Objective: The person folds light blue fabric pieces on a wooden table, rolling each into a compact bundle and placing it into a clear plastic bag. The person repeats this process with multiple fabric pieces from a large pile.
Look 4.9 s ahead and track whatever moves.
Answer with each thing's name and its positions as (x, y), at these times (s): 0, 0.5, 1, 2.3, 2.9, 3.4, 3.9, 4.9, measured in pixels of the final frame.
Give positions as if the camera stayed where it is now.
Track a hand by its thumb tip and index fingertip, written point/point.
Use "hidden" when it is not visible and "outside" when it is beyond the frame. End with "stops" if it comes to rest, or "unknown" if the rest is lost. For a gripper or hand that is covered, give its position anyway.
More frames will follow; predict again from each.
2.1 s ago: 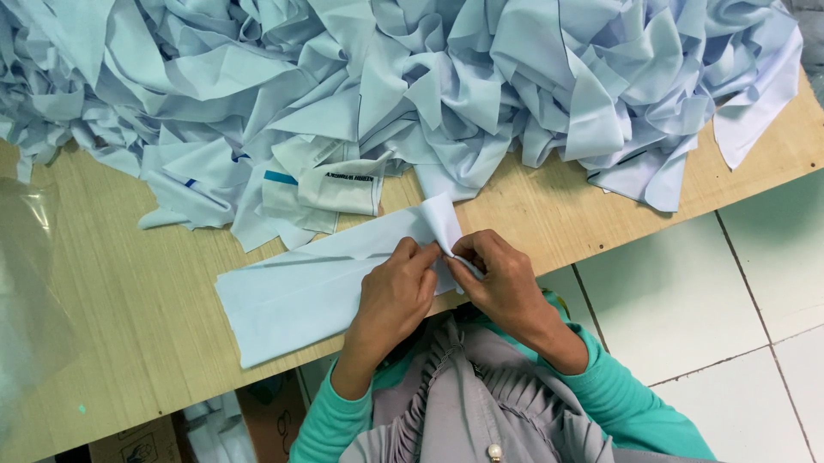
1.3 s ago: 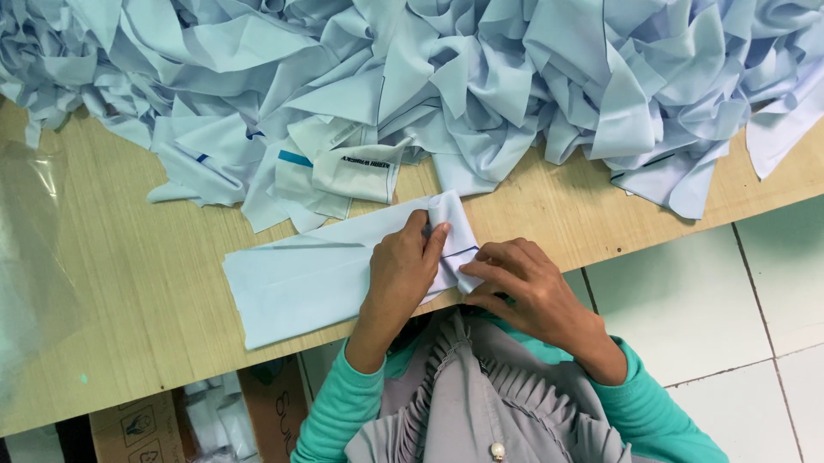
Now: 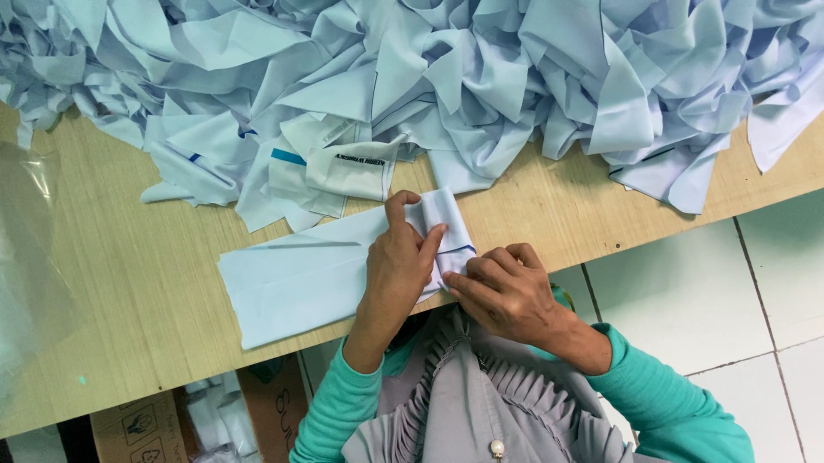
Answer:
light blue fabric piece: (342, 269) (342, 270) (338, 270) (324, 275) (322, 276) (315, 277) (321, 274) (312, 278)
left hand: (441, 228)/(417, 205) (441, 234)/(435, 225) (443, 264)/(432, 224) (413, 228)/(410, 247) (409, 224)/(401, 256) (393, 247)/(373, 230) (431, 294)/(418, 287) (420, 293)/(411, 298)
right hand: (449, 287)/(448, 276) (448, 275)/(456, 265) (459, 258)/(475, 241) (427, 285)/(418, 260) (427, 288)/(421, 281) (433, 283)/(416, 286) (430, 266)/(417, 274) (409, 256)/(403, 253)

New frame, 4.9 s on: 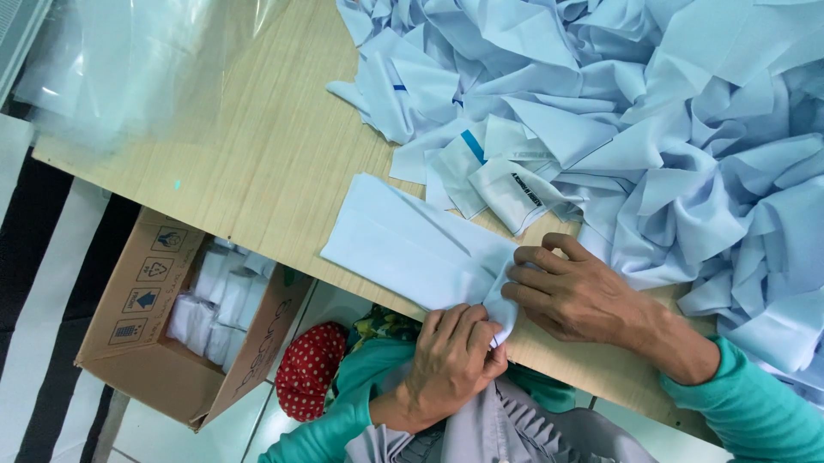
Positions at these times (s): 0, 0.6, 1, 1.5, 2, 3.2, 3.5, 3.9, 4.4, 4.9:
light blue fabric piece: (422, 253) (430, 255) (427, 254) (424, 253) (419, 254) (422, 256) (423, 256) (415, 254) (408, 251) (400, 248)
left hand: (503, 336)/(492, 333) (474, 334)/(479, 315) (464, 324)/(478, 307) (471, 336)/(459, 298) (461, 335)/(441, 273) (478, 344)/(464, 319) (477, 344)/(461, 320) (455, 335)/(445, 314) (444, 329)/(433, 305) (439, 322)/(430, 304)
right hand: (515, 298)/(511, 292) (510, 287)/(495, 275) (488, 271)/(486, 261) (481, 265)/(483, 261) (482, 268)/(478, 267) (495, 304)/(471, 268) (505, 293)/(471, 265) (483, 280)/(470, 254) (448, 255)/(454, 237) (436, 266)/(452, 257)

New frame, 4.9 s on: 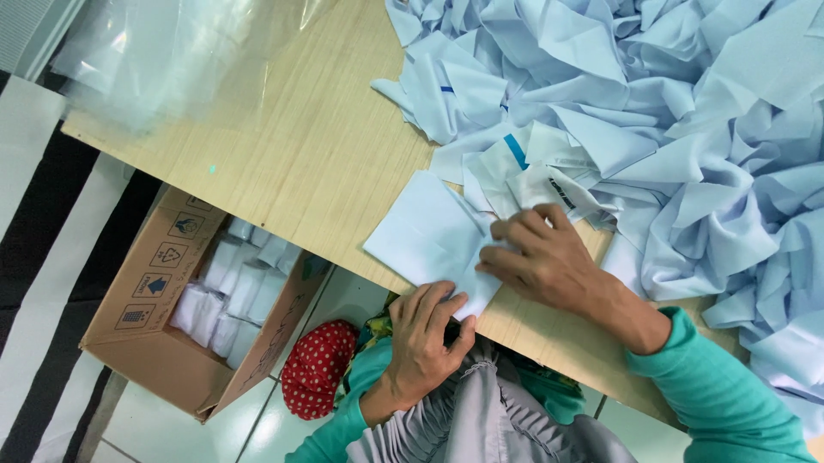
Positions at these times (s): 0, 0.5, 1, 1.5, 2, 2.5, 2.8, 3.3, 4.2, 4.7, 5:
light blue fabric piece: (438, 242) (443, 247) (448, 247) (449, 242) (450, 242) (444, 239) (438, 234) (432, 233) (429, 230) (426, 225) (420, 223)
left hand: (473, 317)/(464, 299) (398, 234)/(375, 221) (393, 231)/(384, 231) (401, 214)/(390, 215) (402, 212)/(394, 211) (412, 222)/(412, 216) (427, 241)/(411, 214) (424, 241)/(412, 216) (433, 262)/(413, 216) (416, 247)/(413, 217) (401, 235)/(408, 219)
right hand: (474, 261)/(490, 253) (488, 287)/(486, 283) (489, 288)/(486, 284) (489, 297)/(484, 284) (494, 297)/(477, 282) (477, 296)/(465, 282) (464, 283)/(458, 271) (441, 266)/(445, 255) (464, 269)/(445, 255) (445, 262)/(435, 254) (425, 247)/(425, 242)

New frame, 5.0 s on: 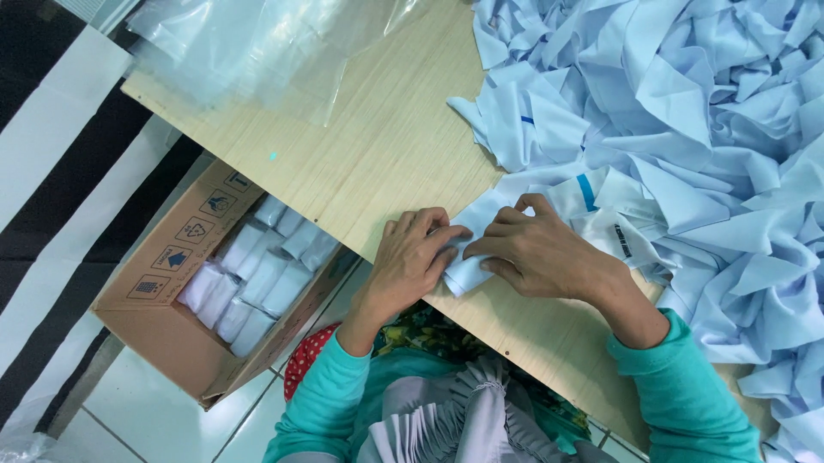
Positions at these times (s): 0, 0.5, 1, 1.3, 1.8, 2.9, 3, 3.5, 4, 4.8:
light blue fabric piece: (476, 242) (468, 245) (467, 243) (467, 240) (459, 232) (542, 164) (540, 170) (526, 170) (508, 173) (518, 173)
left hand: (455, 250)/(462, 235) (461, 236)/(452, 215) (457, 223)/(448, 225) (456, 218)/(446, 220) (405, 267)/(418, 254) (535, 161)/(514, 119) (538, 164)/(524, 130) (517, 153)/(512, 155) (488, 138)/(491, 165) (495, 145)/(509, 138)
right hand: (481, 266)/(478, 260) (477, 262)/(474, 247) (479, 272)/(476, 252) (478, 278)/(468, 249) (462, 257)/(462, 240) (561, 140)/(548, 129) (558, 143)/(544, 130) (552, 148)/(543, 132) (538, 156)/(532, 134) (544, 145)/(534, 133)

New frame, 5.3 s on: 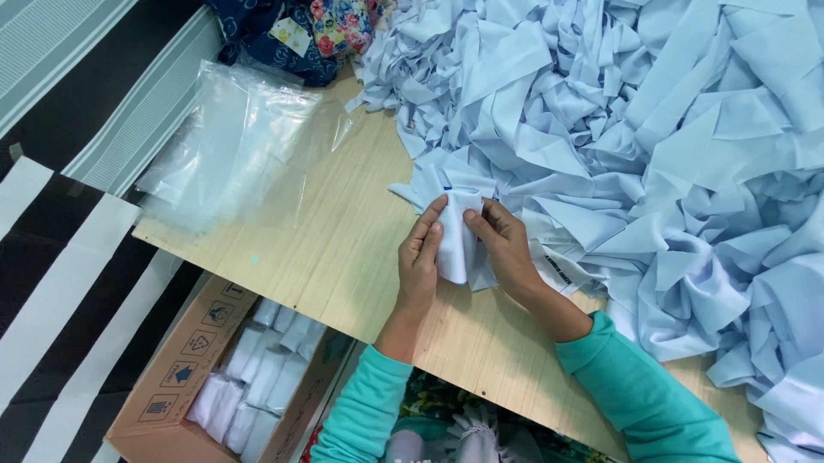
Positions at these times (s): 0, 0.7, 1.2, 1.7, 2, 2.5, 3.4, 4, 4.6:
light blue fabric piece: (456, 237) (458, 237) (459, 228) (458, 229) (454, 238) (453, 242) (469, 228) stops
left hand: (437, 225)/(443, 199) (442, 226)/(441, 211) (451, 230)/(447, 218) (450, 232)/(446, 222) (442, 229)/(441, 222) (440, 226)/(439, 217) (451, 231)/(444, 215) (462, 237)/(450, 223) (456, 235)/(452, 220)
right hand: (464, 209)/(459, 200) (466, 214)/(463, 199) (467, 220)/(464, 202) (464, 228)/(460, 208) (460, 228)/(456, 207) (450, 242)/(452, 208) (467, 221)/(472, 202) (461, 224)/(468, 199) (462, 228)/(468, 202)

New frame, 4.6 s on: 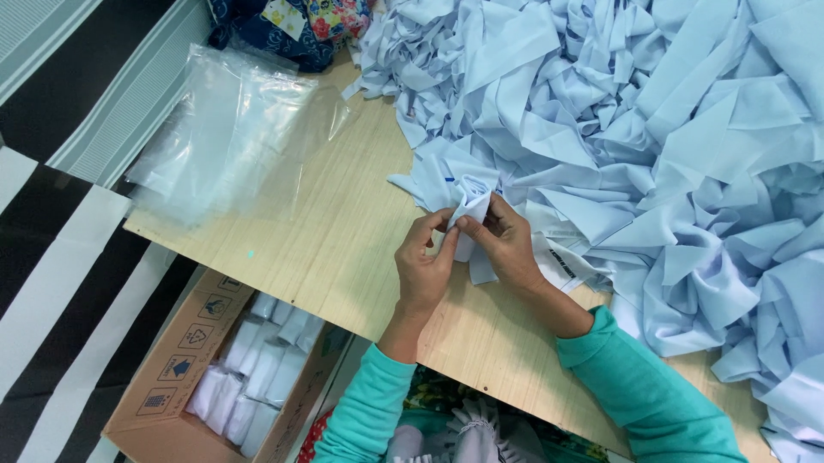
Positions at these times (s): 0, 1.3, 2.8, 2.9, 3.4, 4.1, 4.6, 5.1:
light blue fabric piece: (471, 213) (463, 222) (416, 264) (414, 264) (413, 271) (408, 275) (391, 276) (374, 260)
clear plastic bag: (299, 141) (299, 141) (299, 141) (299, 141) (299, 141) (299, 141) (299, 141) (302, 181)
left hand: (455, 227)/(452, 211) (456, 229)/(460, 222) (395, 268)/(411, 255) (393, 275)/(409, 258) (408, 292)/(410, 275) (406, 315)/(414, 283) (318, 231)/(315, 216) (333, 252)/(332, 234)
right hand: (462, 219)/(468, 193) (454, 237)/(451, 211) (441, 270)/(435, 266) (439, 271)/(434, 270) (429, 286)/(434, 279) (419, 277)/(422, 259) (411, 268)/(407, 256) (394, 254)/(388, 242)

